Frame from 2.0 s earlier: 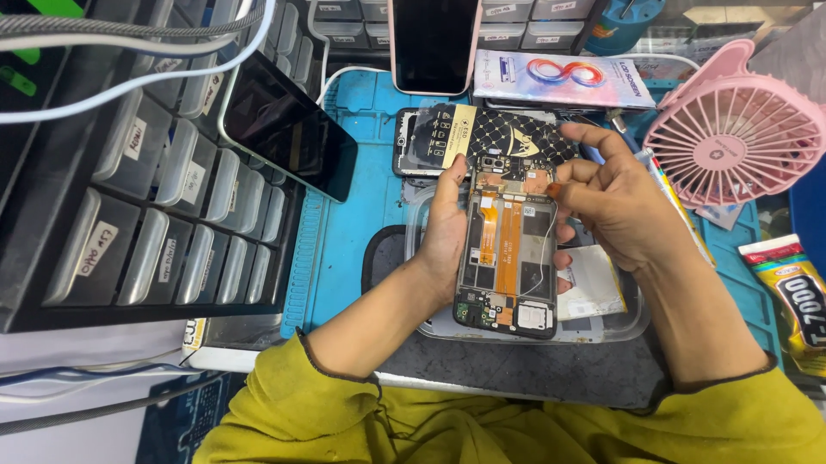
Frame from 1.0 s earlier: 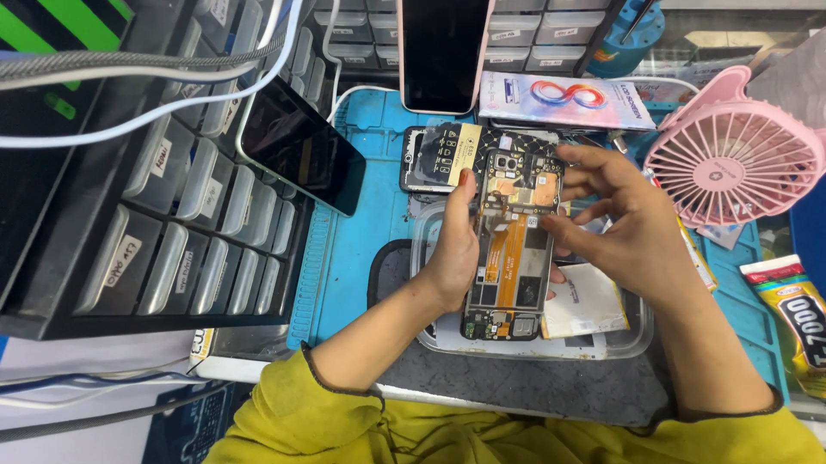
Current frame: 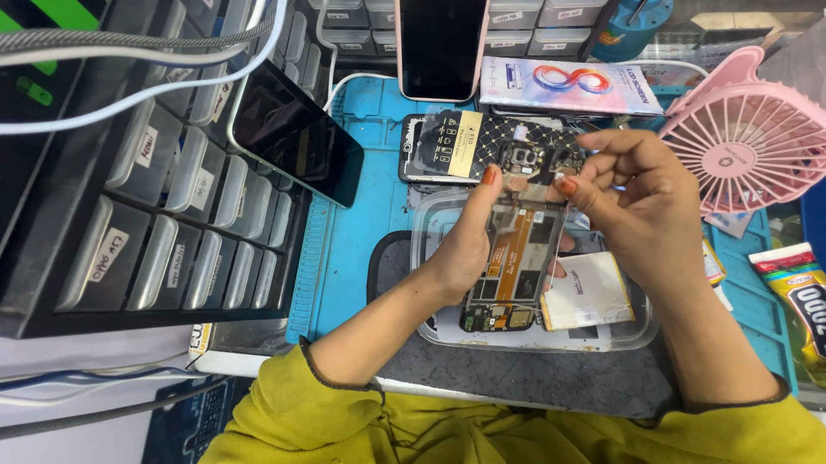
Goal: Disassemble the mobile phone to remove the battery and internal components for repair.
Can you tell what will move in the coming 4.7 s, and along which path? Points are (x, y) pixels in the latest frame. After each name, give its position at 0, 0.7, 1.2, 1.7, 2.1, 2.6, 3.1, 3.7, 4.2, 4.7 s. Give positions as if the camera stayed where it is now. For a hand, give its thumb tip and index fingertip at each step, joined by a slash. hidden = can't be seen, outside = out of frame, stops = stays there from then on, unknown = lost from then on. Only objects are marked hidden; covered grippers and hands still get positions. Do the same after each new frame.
opened phone with exposed circuit board and orange flex cables: (518, 238) (519, 242) (521, 245) (524, 251) (528, 255) (526, 247) (519, 237) (519, 236) (522, 239) (524, 245)
left hand: (492, 166)/(572, 193) (499, 172)/(567, 196) (481, 172)/(578, 206) (491, 181)/(580, 223) (500, 186)/(583, 221) (484, 164)/(590, 200) (483, 168)/(574, 191) (487, 170)/(569, 203) (482, 176)/(571, 214) (484, 183)/(577, 208)
right hand: (562, 182)/(583, 145) (557, 187)/(576, 158) (560, 179)/(585, 169) (560, 186)/(583, 173) (565, 191)/(599, 154) (600, 163)/(595, 143) (555, 212)/(575, 142) (553, 202)/(576, 154) (556, 210)/(572, 153) (561, 216)/(570, 163)

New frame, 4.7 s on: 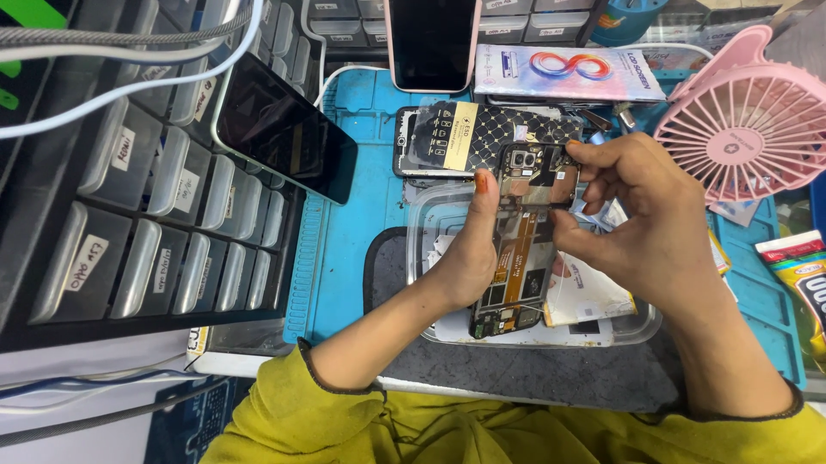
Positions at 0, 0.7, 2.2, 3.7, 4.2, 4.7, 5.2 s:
opened phone with exposed circuit board and orange flex cables: (523, 240) (524, 240) (529, 206) (533, 202) (536, 202) (542, 210) (535, 227)
left hand: (480, 177)/(577, 200) (483, 163)/(576, 202) (490, 163)/(465, 207) (489, 186)/(510, 187) (491, 187)/(525, 159) (503, 196)/(529, 188) (490, 174)/(511, 175)
right hand: (560, 209)/(569, 154) (551, 208)/(556, 148) (572, 181)/(604, 128) (568, 176)/(607, 111) (575, 175)/(609, 121) (578, 181)/(604, 110) (576, 170)/(569, 128)

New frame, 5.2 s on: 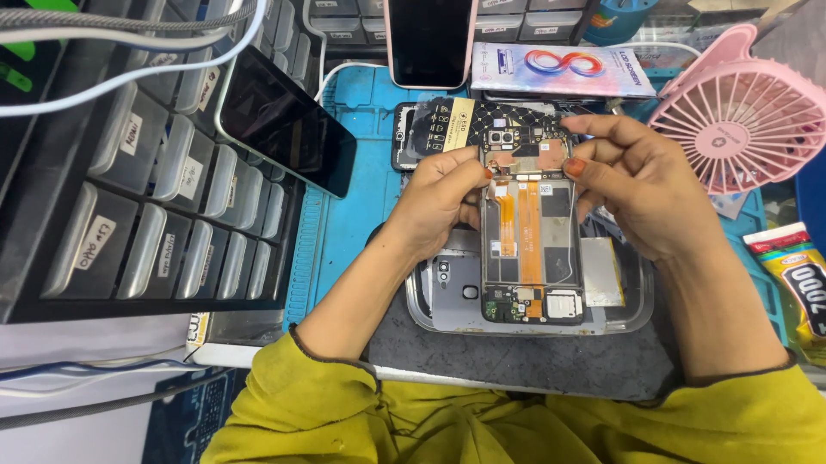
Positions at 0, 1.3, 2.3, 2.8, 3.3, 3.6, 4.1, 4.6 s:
opened phone with exposed circuit board and orange flex cables: (530, 224) (525, 214) (516, 233) (516, 231) (518, 231) (528, 231) (520, 226) (523, 220)
left hand: (486, 173)/(507, 173) (503, 171)/(502, 186) (509, 173)/(509, 177) (506, 168)/(508, 181) (486, 150)/(505, 166) (482, 162)/(514, 169) (514, 171)/(515, 167) (515, 185)/(524, 161)
right hand: (571, 168)/(563, 127) (558, 175)/(569, 116) (542, 174)/(539, 131) (552, 170)/(536, 142) (551, 166)/(540, 142) (546, 175)/(541, 134) (540, 181)/(544, 126) (552, 173)/(559, 117)

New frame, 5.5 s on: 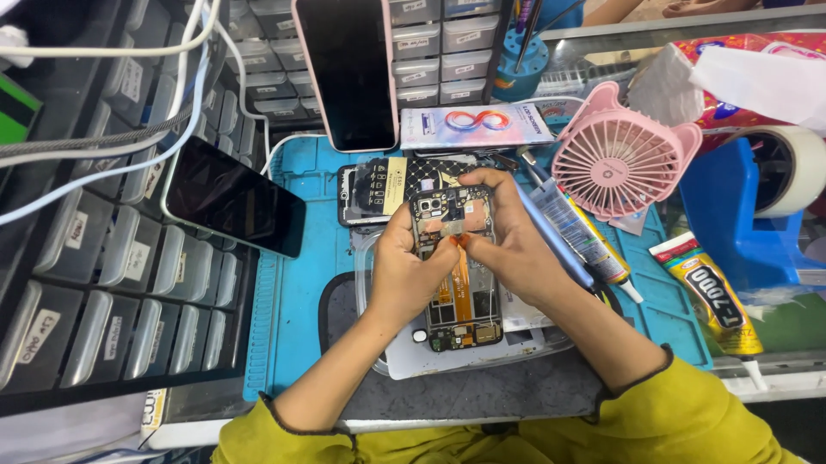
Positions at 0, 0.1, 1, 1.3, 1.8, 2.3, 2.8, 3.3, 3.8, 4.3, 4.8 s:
left hand: (453, 236)/(451, 218) (454, 238)/(453, 221) (444, 241)/(448, 217) (448, 247)/(447, 219) (449, 268)/(454, 227) (439, 276)/(456, 232) (438, 254)/(462, 201) (444, 239)/(459, 216) (423, 231)/(446, 240) (408, 224)/(414, 258) (408, 222)/(404, 261)
right hand: (461, 246)/(455, 184) (461, 246)/(456, 186) (455, 258)/(450, 177) (454, 256)/(449, 178) (460, 249)/(453, 185) (474, 237)/(472, 189) (472, 235)/(468, 174) (466, 245)/(462, 178) (471, 246)/(461, 182) (487, 234)/(501, 173) (462, 236)/(467, 231)

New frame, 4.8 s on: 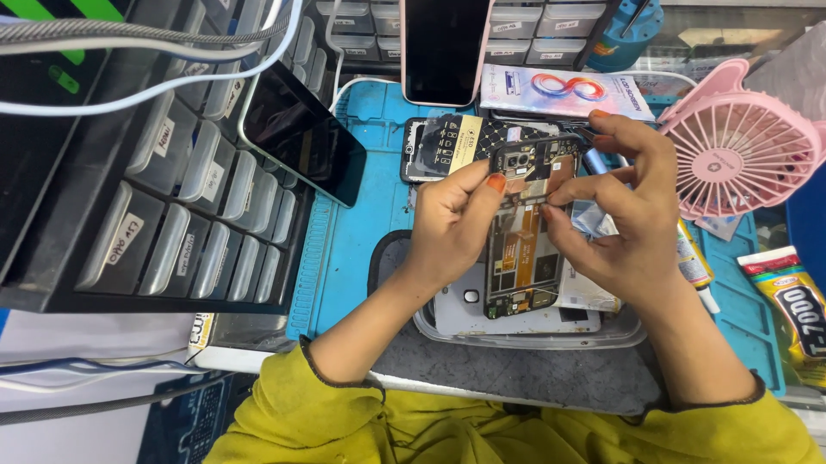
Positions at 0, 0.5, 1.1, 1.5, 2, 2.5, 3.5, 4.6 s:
opened phone with exposed circuit board and orange flex cables: (528, 229) (532, 238) (539, 227) (546, 230) (544, 228) (551, 228) (553, 226) (561, 228)
left hand: (499, 178)/(485, 220) (515, 209)/(548, 195) (528, 233)/(544, 153) (540, 250)/(551, 158) (537, 245)/(554, 156) (536, 244)/(569, 168) (536, 245)/(558, 167) (553, 249)/(574, 166)
right hand: (549, 203)/(558, 199) (553, 210)/(565, 208) (554, 197)/(564, 199) (560, 207)/(572, 205) (563, 198)/(567, 204) (613, 170)/(620, 159) (600, 215)/(590, 212) (583, 211)/(635, 166)

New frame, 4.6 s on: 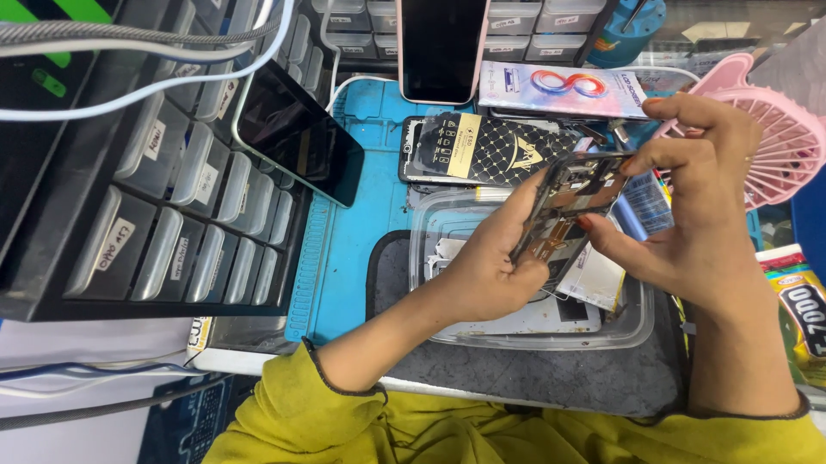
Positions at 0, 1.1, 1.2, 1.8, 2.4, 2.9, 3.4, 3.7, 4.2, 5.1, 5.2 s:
opened phone with exposed circuit board and orange flex cables: (563, 227) (557, 221) (555, 220) (512, 195) (507, 195) (520, 197) (536, 206) stops
silver craft knife: hidden hidden hidden hidden hidden hidden (688, 136) (805, 119) (746, 170) (706, 195) (717, 180)
left hand: (554, 248)/(576, 164) (533, 241)/(555, 160) (535, 240)/(552, 159) (496, 207)/(470, 128) (483, 182)/(494, 139) (505, 199)/(491, 126) (522, 206)/(536, 138) (518, 206)/(531, 141) (519, 211)/(527, 145) stops
right hand: (586, 210)/(638, 163) (578, 206)/(648, 144) (573, 208)/(639, 146) outside (663, 220)/(677, 195) (643, 190)/(659, 190) (701, 187)/(706, 184) (747, 97)/(810, 96) (701, 130)/(753, 145) (624, 145)/(665, 156) (640, 138)/(670, 150)

